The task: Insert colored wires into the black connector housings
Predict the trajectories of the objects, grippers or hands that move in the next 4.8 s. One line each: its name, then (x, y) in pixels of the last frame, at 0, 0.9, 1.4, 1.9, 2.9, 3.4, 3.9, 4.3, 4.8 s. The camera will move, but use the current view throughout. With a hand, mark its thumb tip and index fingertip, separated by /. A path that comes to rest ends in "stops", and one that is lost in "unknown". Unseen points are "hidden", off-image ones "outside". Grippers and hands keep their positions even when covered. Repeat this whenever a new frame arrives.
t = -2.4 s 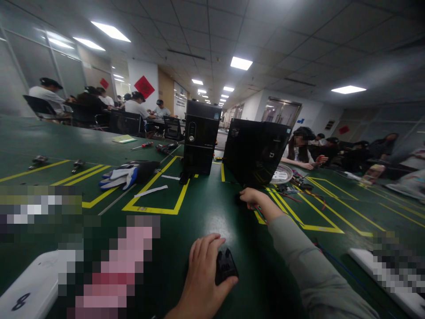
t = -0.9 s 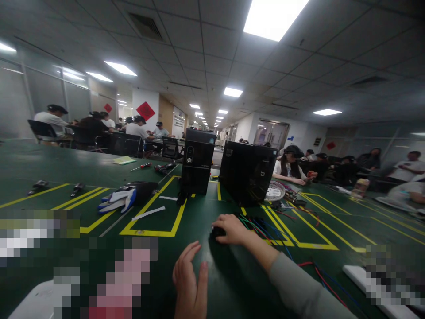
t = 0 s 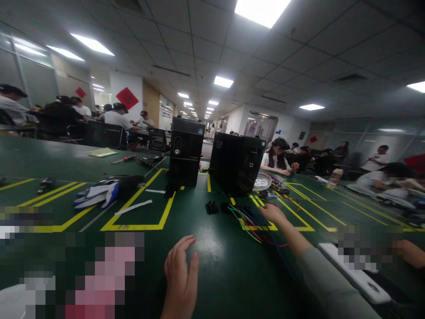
black connector with blue wires: hidden (265, 191) (210, 273) (212, 286) (209, 275) (210, 276) stops
blue wire: hidden hidden hidden hidden (231, 303) (229, 287) (227, 282) (228, 280) (237, 288)
left hand: (193, 255)/(194, 241) (194, 256)/(196, 243) (215, 285)/(207, 248) (215, 302)/(217, 272) (214, 287)/(214, 264) (214, 288)/(214, 266) (215, 288)/(214, 268) stops
right hand: (257, 207)/(259, 206) (276, 194)/(273, 198) (235, 300)/(232, 299) (222, 306)/(233, 310) outside/(215, 289) (227, 289)/(217, 282) (227, 290)/(216, 288) (233, 282)/(221, 282) (225, 284)/(220, 283)

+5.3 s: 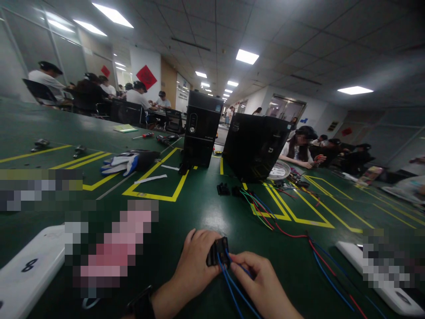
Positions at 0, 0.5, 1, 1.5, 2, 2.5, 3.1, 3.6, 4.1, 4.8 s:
blue wire: (244, 269) (247, 259) (245, 267) (246, 261) (242, 273) (246, 260) (240, 267) (248, 263) (244, 274) (247, 262)
right hand: (231, 262)/(227, 265) (239, 255)/(232, 256) (233, 262)/(229, 266) (237, 259)/(229, 257) (231, 269)/(229, 273) (241, 258)/(232, 256) (232, 265)/(229, 273) (240, 259)/(231, 259) (232, 266)/(230, 275) (241, 260)/(235, 265)

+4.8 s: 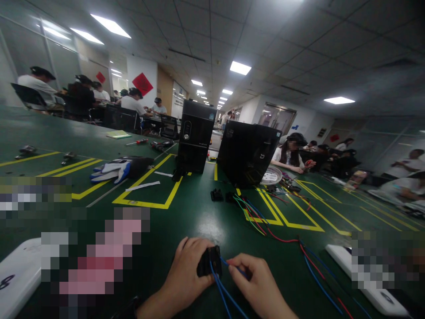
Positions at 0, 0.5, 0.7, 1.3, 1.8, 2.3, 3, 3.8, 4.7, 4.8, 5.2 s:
blue wire: (238, 269) (234, 274) (234, 275) (241, 265) (233, 278) (240, 268) (233, 277) (231, 277) (232, 270) stops
right hand: (232, 267)/(227, 272) (227, 271)/(220, 270) (223, 275)/(218, 271) (235, 262)/(227, 262) (224, 277)/(219, 272) (235, 265)/(228, 268) (226, 274)/(221, 275) (224, 277)/(220, 278) (226, 266)/(222, 278) stops

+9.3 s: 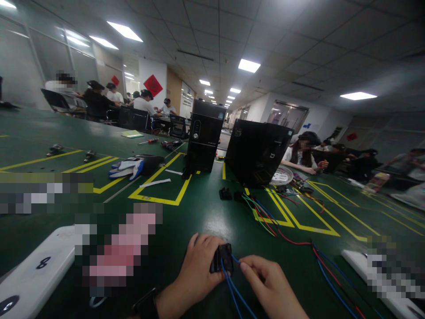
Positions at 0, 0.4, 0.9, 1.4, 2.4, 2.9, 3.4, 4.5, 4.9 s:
blue wire: (244, 266) (245, 266) (303, 271) (259, 212) (244, 207) (243, 208) hidden (253, 218) (253, 218)
right hand: (240, 263)/(236, 274) (241, 265)/(238, 271) (289, 221)/(284, 213) (242, 188)/(239, 187) (230, 190)/(231, 187) (228, 191)/(230, 188) unknown

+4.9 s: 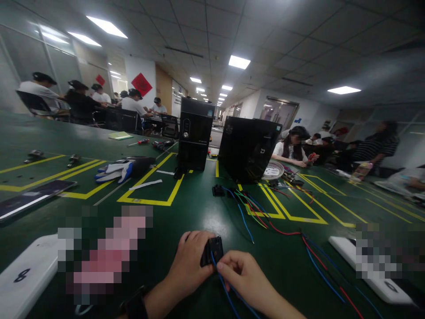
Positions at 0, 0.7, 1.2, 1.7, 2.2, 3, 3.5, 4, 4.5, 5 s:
right hand: (217, 263)/(220, 273) (223, 267)/(222, 270) (226, 265)/(224, 267) (223, 271)/(224, 281) (222, 265)/(223, 278) (227, 263)/(226, 271) (223, 267)/(222, 273) (227, 267)/(224, 273) (228, 259)/(225, 268) (224, 272)/(223, 279)

